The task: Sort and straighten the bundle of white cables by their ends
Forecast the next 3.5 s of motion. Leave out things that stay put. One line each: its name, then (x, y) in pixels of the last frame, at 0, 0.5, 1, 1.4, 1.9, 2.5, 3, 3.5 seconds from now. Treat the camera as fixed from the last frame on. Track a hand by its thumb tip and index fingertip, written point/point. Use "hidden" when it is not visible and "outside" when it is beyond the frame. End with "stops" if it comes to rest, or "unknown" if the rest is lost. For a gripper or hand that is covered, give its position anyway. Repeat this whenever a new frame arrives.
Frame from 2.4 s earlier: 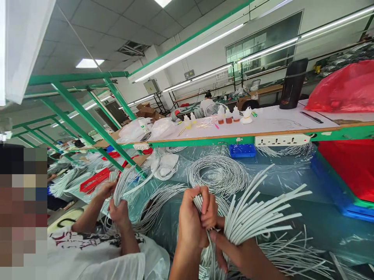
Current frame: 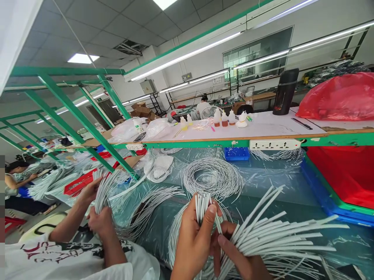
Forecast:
bundle of white cables: (241, 240) (236, 234) (240, 239) (242, 230) (244, 229) (242, 228) (234, 217) (221, 207)
left hand: (215, 204)/(217, 212) (224, 216)/(221, 226) (225, 217)/(223, 232) (214, 232)/(211, 239) (226, 239)/(224, 235) (216, 226)/(215, 227) (213, 208)/(214, 213) (207, 200)/(208, 205)
right hand: (218, 233)/(214, 250) (213, 234)/(209, 253) (215, 235)/(204, 227) (228, 221)/(218, 206) (230, 215)/(223, 202) (234, 205)/(229, 199) (221, 204)/(215, 204) (207, 200)/(207, 201)

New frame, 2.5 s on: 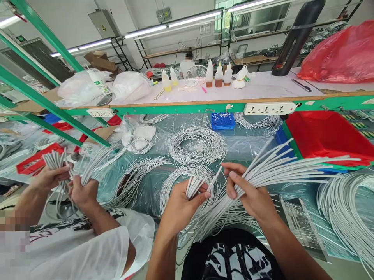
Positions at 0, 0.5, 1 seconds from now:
bundle of white cables: (237, 191) (230, 182) (216, 174)
left hand: (210, 192)/(208, 192) (207, 176)/(207, 180) (200, 168)/(200, 173)
right hand: (229, 171)/(223, 165) (217, 171)/(209, 172) (200, 168)/(200, 170)

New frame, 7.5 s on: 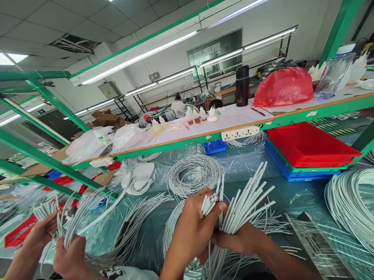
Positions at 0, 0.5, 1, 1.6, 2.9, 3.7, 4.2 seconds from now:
bundle of white cables: (228, 226) (229, 223) (230, 231) (234, 240) (241, 226) (233, 214) (228, 213)
left hand: (222, 202)/(222, 211) (206, 187)/(207, 195) (200, 182)/(202, 187) (195, 177)/(198, 183) (207, 189)/(207, 199) (203, 183)/(207, 185) (206, 188)/(210, 191)
right hand: (211, 243)/(212, 274) (215, 220)/(204, 220) (219, 233)/(209, 222) (234, 235)/(222, 221) (229, 202)/(217, 207) (210, 214)/(214, 219) (208, 210)/(210, 214)

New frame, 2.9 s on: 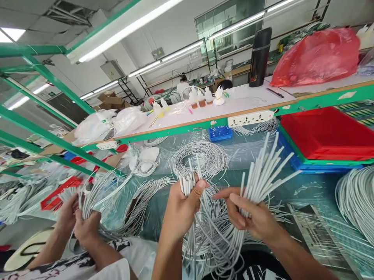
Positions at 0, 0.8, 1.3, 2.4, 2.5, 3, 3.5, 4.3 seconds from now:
bundle of white cables: (240, 222) (231, 207) (227, 205) (222, 219) (222, 221) (213, 235) (217, 236) (205, 259)
left hand: (205, 179)/(205, 189) (201, 173)/(206, 175) (204, 179)/(209, 181) (210, 200)/(219, 200) (194, 195)/(200, 188) (195, 204)/(201, 206) (217, 243)/(209, 229) (175, 227)/(191, 235)
right hand: (229, 195)/(215, 199) (207, 205)/(212, 209) (205, 200)/(208, 204) (201, 216)/(216, 225) (202, 213)/(213, 221) (189, 241)/(204, 244) (193, 253)/(218, 265) (190, 262)/(192, 247)

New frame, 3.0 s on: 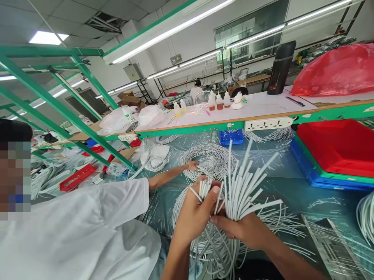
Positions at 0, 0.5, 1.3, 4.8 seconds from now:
bundle of white cables: (233, 215) (236, 216) (227, 231) (191, 198)
left hand: (218, 186)/(222, 191) (240, 218)/(230, 209) (210, 193)/(218, 207) (154, 159)/(163, 175)
right hand: (210, 219)/(222, 225) (214, 228)/(236, 243) (209, 238)/(208, 229) (185, 197)/(188, 188)

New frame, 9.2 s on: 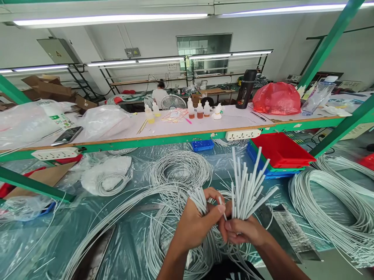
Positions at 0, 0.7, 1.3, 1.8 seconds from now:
bundle of white cables: (238, 215) (230, 220) (232, 224) (228, 228)
left hand: (226, 204)/(222, 206) (197, 187)/(201, 202) (208, 194)/(203, 206) (198, 190)/(203, 207)
right hand: (225, 227)/(224, 240) (212, 219)/(208, 234) (211, 223)/(216, 242) (211, 226)/(213, 245)

